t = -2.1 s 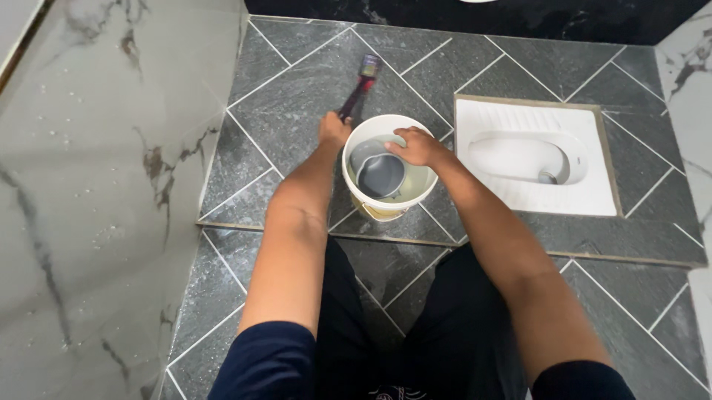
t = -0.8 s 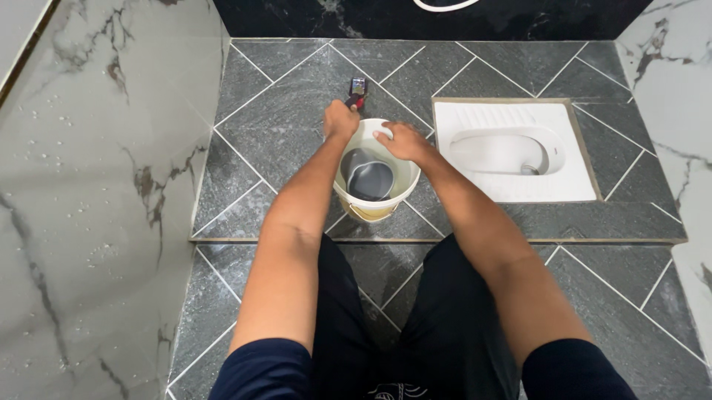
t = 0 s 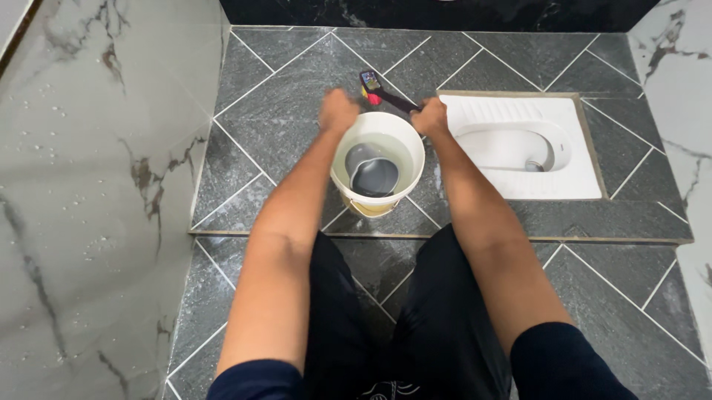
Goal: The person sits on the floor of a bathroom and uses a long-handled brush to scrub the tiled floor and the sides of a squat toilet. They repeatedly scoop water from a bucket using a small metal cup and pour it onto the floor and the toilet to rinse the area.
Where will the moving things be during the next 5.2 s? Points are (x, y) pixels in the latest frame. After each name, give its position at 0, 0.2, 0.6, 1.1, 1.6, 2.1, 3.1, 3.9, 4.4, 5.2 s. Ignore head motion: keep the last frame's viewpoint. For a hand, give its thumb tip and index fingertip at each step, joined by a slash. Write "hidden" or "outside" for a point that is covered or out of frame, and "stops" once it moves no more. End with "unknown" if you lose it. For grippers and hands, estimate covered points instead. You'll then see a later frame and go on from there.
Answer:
long-handled black scrub brush with red and yellow bristles: (393, 99) (397, 101) (423, 103) (393, 111) (456, 113) (409, 124) (402, 119) (434, 120) (405, 112) (433, 114)
left hand: (351, 102)/(344, 98) (316, 116)/(301, 108) (310, 137)/(289, 120) (306, 142)/(288, 124) (305, 139)/(290, 125) (314, 138)/(298, 128) (312, 138)/(294, 133) stops
right hand: (412, 112)/(422, 103) (423, 125)/(433, 121) (439, 131)/(446, 129) (419, 132)/(425, 129) (453, 135)/(461, 139) (434, 146)/(441, 144) (420, 142)/(431, 143) (438, 140)/(449, 148) (412, 135)/(423, 136) (439, 139)/(447, 145)

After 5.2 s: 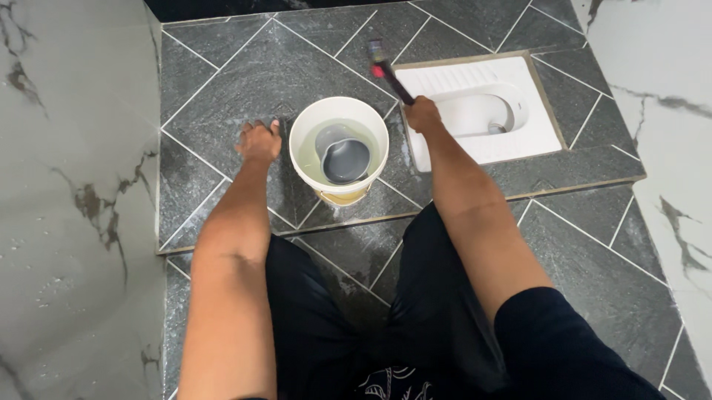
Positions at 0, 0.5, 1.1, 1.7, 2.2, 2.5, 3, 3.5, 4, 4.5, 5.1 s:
long-handled black scrub brush with red and yellow bristles: (394, 81) (350, 83) (401, 80) (352, 85) (406, 75) (353, 86) (416, 74) (350, 73) (379, 68) (401, 86) (398, 89)
left hand: (276, 123)/(258, 123) (274, 121)/(256, 122) (275, 124)/(257, 125) (275, 119)/(256, 119) (274, 120)/(258, 122) (274, 120)/(258, 121) (269, 122)/(251, 122) (269, 119)/(249, 119) (270, 117)/(253, 118) (275, 119)/(256, 118) (290, 100)/(273, 99)
right hand: (404, 106)/(412, 111) (379, 98)/(393, 94) (407, 106)/(416, 111) (388, 100)/(399, 98) (414, 96)/(423, 105) (383, 103)/(393, 102) (419, 96)/(431, 101) (375, 94)/(387, 94) (396, 83)/(410, 87) (412, 104)/(429, 108) (409, 92)/(412, 87)

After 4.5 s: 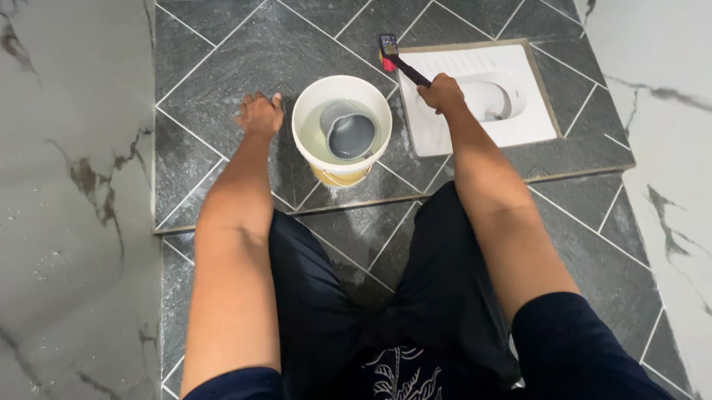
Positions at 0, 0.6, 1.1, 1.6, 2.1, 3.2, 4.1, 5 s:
long-handled black scrub brush with red and yellow bristles: (407, 70) (405, 73) (406, 74) (407, 75) (407, 71) (401, 65) (416, 52) (421, 70)
left hand: (278, 95)/(258, 94) (295, 76)/(277, 75) (293, 72)/(275, 74) (293, 80)/(275, 83) (293, 83)/(275, 86) (288, 84)/(272, 88) (288, 80)/(270, 83) (283, 78)/(267, 82)
right hand: (417, 89)/(434, 94) (416, 76)/(418, 71) (421, 89)/(420, 86) (421, 80)/(423, 90) (422, 68)/(422, 67) (414, 57)/(418, 57) (430, 56)/(434, 50) (443, 40)/(448, 39)

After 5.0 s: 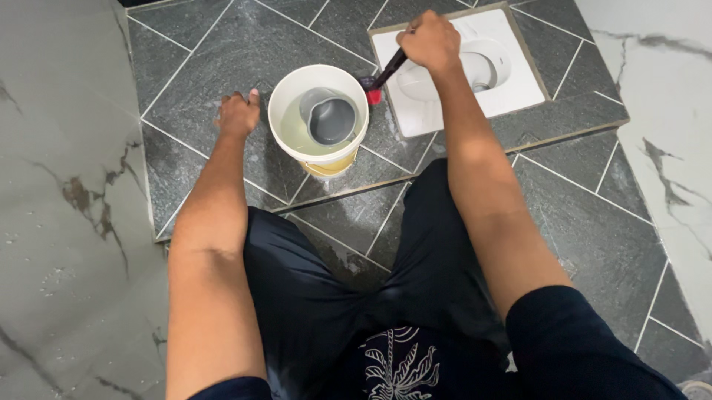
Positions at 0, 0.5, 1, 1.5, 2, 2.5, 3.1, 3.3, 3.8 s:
long-handled black scrub brush with red and yellow bristles: (388, 70) (388, 66) (396, 81) (393, 75) (399, 76) (399, 76) (385, 58) (379, 56) (369, 62)
right hand: (405, 38)/(411, 35) (409, 64)/(404, 61) (411, 65)/(416, 71) (404, 64)/(408, 70) (414, 58)/(418, 63) (413, 67)/(415, 75) (402, 45)/(401, 48) (394, 64)/(393, 63) (381, 40)/(384, 40)

